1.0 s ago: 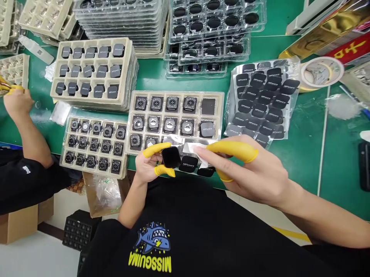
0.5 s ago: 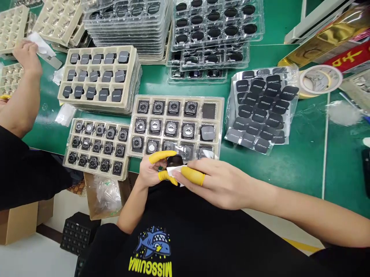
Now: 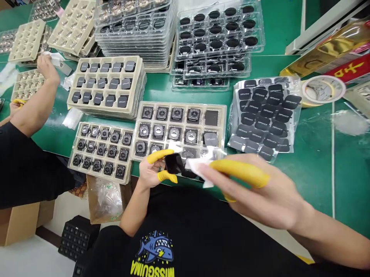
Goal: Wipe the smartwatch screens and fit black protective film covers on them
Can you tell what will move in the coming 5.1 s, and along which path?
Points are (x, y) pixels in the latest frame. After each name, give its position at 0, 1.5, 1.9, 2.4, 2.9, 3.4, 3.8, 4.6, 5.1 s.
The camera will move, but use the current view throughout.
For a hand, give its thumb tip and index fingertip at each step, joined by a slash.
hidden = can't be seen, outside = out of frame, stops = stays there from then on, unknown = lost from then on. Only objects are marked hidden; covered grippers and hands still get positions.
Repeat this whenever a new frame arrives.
black smartwatch body: (173, 163) (174, 163) (173, 164) (164, 171) (171, 171) (162, 164) (165, 166) (158, 165) (169, 162)
white cleaning wipe: (198, 169) (174, 173) (170, 176) (168, 172) (166, 170) (193, 170) (167, 182) (243, 143) (289, 172)
clear backing strip with black covers: (188, 160) (185, 154) hidden hidden hidden (180, 173) (181, 160) (178, 172) (191, 166)
black protective film cover: hidden hidden hidden hidden hidden (195, 182) (195, 180) (193, 177) (209, 170)
black protective film cover: hidden hidden hidden hidden hidden (180, 175) (178, 174) (175, 173) (188, 168)
left hand: (173, 181)/(169, 152) (180, 179)/(175, 158) (178, 179)/(177, 158) (178, 196)/(181, 163) (179, 192)/(180, 162) (161, 187)/(159, 151) (164, 189)/(163, 155) (162, 187)/(155, 154) (172, 181)/(163, 150)
right hand: (217, 177)/(195, 167) (180, 177)/(172, 170) (187, 179)/(167, 172) (190, 178)/(168, 175) (189, 174)/(163, 173) (211, 172)/(183, 171) (182, 190)/(169, 186) (255, 148)/(237, 137) (287, 168)/(292, 174)

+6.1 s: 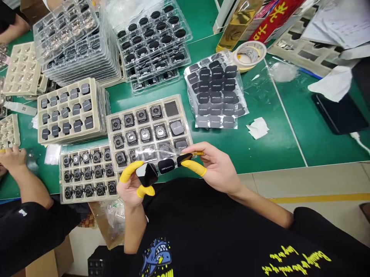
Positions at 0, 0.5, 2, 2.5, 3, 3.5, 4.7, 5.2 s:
black smartwatch body: (147, 174) (147, 176) (158, 182) (156, 175) (154, 176) (159, 178) (156, 169) (159, 171)
clear backing strip with black covers: (166, 164) (165, 168) (167, 161) (163, 158) (162, 161) (164, 162) (167, 156) (151, 159)
black protective film cover: (184, 159) (183, 163) (183, 154) (179, 151) (177, 154) (177, 153) hidden (152, 172)
black protective film cover: (166, 165) (166, 170) (168, 162) (163, 158) (162, 161) hidden (165, 157) hidden
left hand: (150, 187)/(137, 164) (150, 183)/(135, 167) (160, 203)/(153, 169) (161, 188)/(147, 164) (160, 190)/(145, 166) (169, 192)/(154, 167) (160, 186)/(151, 159) (168, 187)/(157, 158)
right hand: (182, 162)/(181, 154) (177, 175)/(173, 151) (175, 158)/(178, 151) (177, 155)/(176, 140) (175, 155)/(174, 140) (174, 155)/(168, 145) (182, 162)/(192, 163) (151, 170)/(158, 171)

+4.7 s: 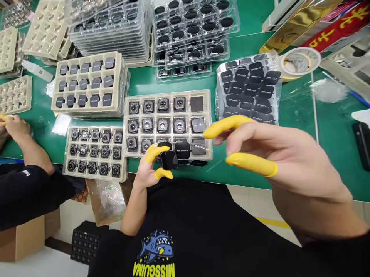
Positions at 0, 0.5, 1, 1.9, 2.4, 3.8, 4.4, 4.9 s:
black smartwatch body: (169, 160) (171, 163) (170, 164) (169, 164) (169, 164) (170, 164) (173, 166) (199, 102)
clear backing strip with black covers: (184, 149) (165, 149) (165, 149) (164, 149) (164, 149) (182, 182) (182, 185) (171, 157)
black protective film cover: hidden (172, 161) (173, 162) (172, 165) (173, 165) (172, 165) (173, 166) (199, 102)
black protective film cover: (182, 150) hidden hidden hidden hidden hidden (185, 184) (171, 156)
left hand: (170, 177)/(165, 148) (177, 181)/(171, 149) (176, 181)/(168, 148) (174, 181)/(167, 150) (175, 182)/(167, 150) (178, 178)/(171, 151) (176, 177)/(170, 152) (161, 164)/(155, 148)
right hand: (222, 156)/(227, 159) (171, 159)/(177, 162) (167, 159)/(175, 161) (169, 159)/(174, 160) (169, 159)/(175, 161) (168, 157)/(175, 158) (167, 159)/(172, 160) (202, 95)/(202, 98)

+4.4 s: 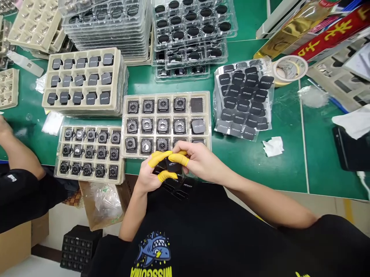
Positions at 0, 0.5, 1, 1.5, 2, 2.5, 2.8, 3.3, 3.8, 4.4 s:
black smartwatch body: (174, 167) (198, 103) stops
black smartwatch body: hidden (179, 145) (179, 145) (177, 146) (185, 150) (167, 169) (174, 169) (174, 171) (155, 170) (157, 166)
clear backing strip with black covers: (184, 187) (172, 158) (168, 161) (160, 174) (163, 166) (160, 159) (162, 167) (163, 165) (172, 164) (171, 159)
black protective film cover: (174, 167) (198, 103) stops
black protective film cover: (187, 185) (172, 157) (167, 160) (158, 173) (163, 165) hidden hidden hidden (168, 163) (169, 158)
small clear screen film: hidden hidden hidden hidden hidden hidden hidden (172, 167) (326, 83) (317, 89)
left hand: (177, 179)/(172, 153) (162, 165)/(155, 149) (152, 160)/(150, 152) (143, 173)/(147, 173) (147, 170)/(154, 164) (167, 176)/(167, 161) (182, 191)/(170, 157) (181, 182)/(174, 159) (161, 179)/(150, 158) (160, 173)/(148, 155)
right hand: (168, 160)/(173, 161) (202, 96)/(202, 99) (202, 97)/(200, 96) (176, 151)/(180, 148) (177, 153)/(176, 148) (164, 176)/(165, 165) (176, 164)/(172, 165) (176, 164)/(176, 168) (327, 76)/(331, 79) (329, 78)/(349, 73)

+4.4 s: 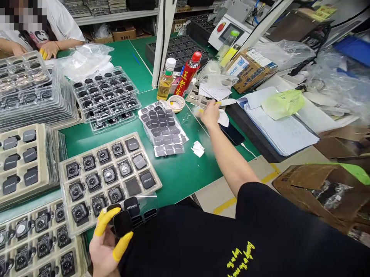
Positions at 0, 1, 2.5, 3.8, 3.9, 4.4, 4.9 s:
black smartwatch body: (122, 223) (124, 213) (124, 212) (119, 228) (119, 226) (116, 225) (120, 224)
white cleaning wipe: (198, 148) (123, 219) (124, 214) (111, 234) (110, 226) (117, 236) (107, 216)
clear backing strip with black covers: (134, 205) hidden (133, 195) hidden hidden (131, 202) (133, 215)
black protective film cover: (132, 206) hidden (131, 195) hidden hidden (127, 206) (133, 215)
left hand: (126, 231)/(108, 215) (137, 226)/(126, 200) (129, 229)/(120, 201) (130, 241)/(119, 212) (127, 242)/(115, 212) stops
right hand: (199, 107)/(205, 103) (126, 215)/(120, 223) (143, 213)/(122, 223) (126, 229)/(120, 228) (127, 221)/(120, 220) (139, 229)/(127, 233) (132, 205)/(113, 213)

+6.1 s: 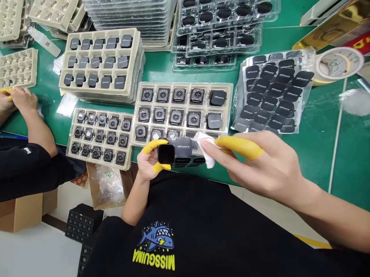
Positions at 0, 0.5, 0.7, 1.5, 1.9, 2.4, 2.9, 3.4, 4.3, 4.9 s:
black smartwatch body: (166, 154) (172, 155) (170, 154) (178, 178) (186, 174) (182, 172) (186, 170) (184, 172) (175, 153) (179, 155)
white cleaning wipe: (205, 148) (187, 154) (203, 150) (317, 144) (298, 149) stops
clear backing strip with black covers: (184, 148) (186, 145) (186, 150) (195, 163) (206, 163) (200, 161) (200, 161) (195, 161) (196, 144) hidden
black protective film cover: (183, 147) (186, 149) (187, 150) (194, 163) (204, 162) (200, 160) (202, 162) (200, 162) (235, 162) (184, 155)
left hand: (170, 169)/(164, 142) (177, 172)/(170, 144) (175, 169)/(168, 144) (180, 185)/(177, 164) (188, 186)/(185, 161) (182, 182)/(178, 159) (191, 185)/(188, 158) (186, 185)/(184, 158) (179, 168)/(172, 143) (181, 175)/(178, 145)
right hand: (217, 152)/(197, 150) (202, 158)/(185, 154) (216, 157)/(195, 151) (310, 150)/(317, 135) (268, 159)/(274, 136) (212, 158)/(210, 159) (202, 161)/(199, 151) (201, 160)/(198, 154) (243, 158)/(243, 162) (185, 152)/(189, 156)

